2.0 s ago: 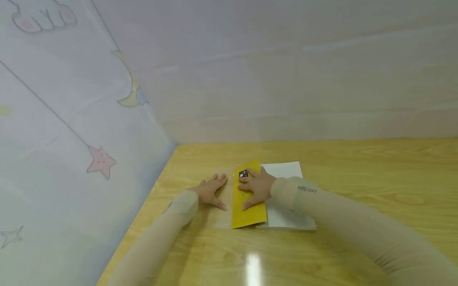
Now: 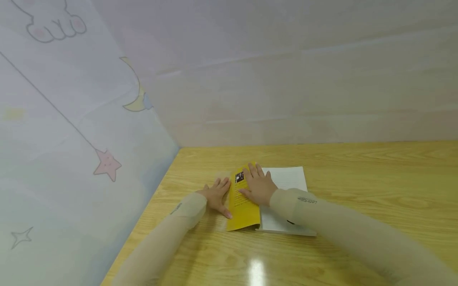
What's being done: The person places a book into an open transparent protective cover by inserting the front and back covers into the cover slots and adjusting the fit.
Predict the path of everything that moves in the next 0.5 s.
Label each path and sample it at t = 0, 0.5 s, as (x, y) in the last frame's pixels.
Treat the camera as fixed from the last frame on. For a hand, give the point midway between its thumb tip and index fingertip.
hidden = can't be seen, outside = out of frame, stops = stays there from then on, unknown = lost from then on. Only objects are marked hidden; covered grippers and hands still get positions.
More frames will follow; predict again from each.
right hand: (246, 181) (257, 182)

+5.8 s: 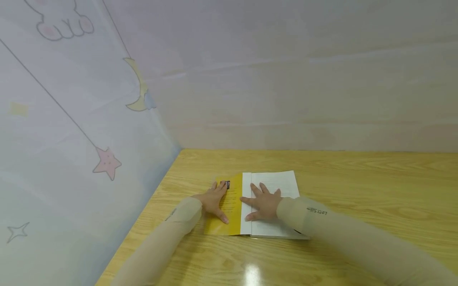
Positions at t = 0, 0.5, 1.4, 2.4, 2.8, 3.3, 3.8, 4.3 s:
yellow-covered paperback book: (254, 204) (253, 204) (250, 203) (252, 205) (252, 204) (252, 201) (248, 201) (243, 201)
transparent plastic book cover: (214, 224) (213, 224) (212, 223) (212, 223) (212, 223) (244, 221) (277, 218) (275, 217)
right hand: (248, 210) (247, 209) (244, 208) (292, 186) (291, 193) (280, 178) (255, 169) (250, 169)

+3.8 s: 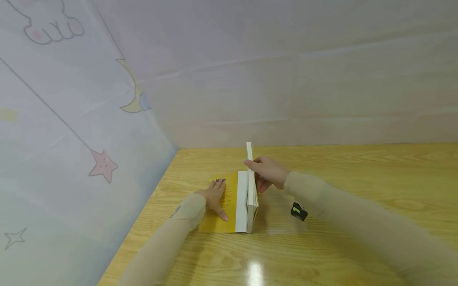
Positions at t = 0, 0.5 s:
left hand: (231, 201) (234, 190)

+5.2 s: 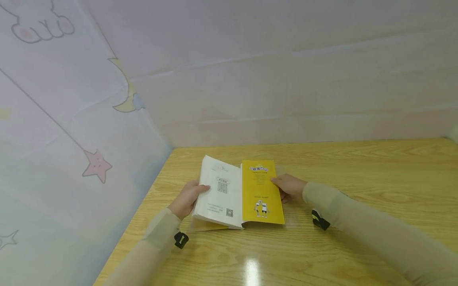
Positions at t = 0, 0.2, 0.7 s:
left hand: (215, 185) (214, 189) (209, 192)

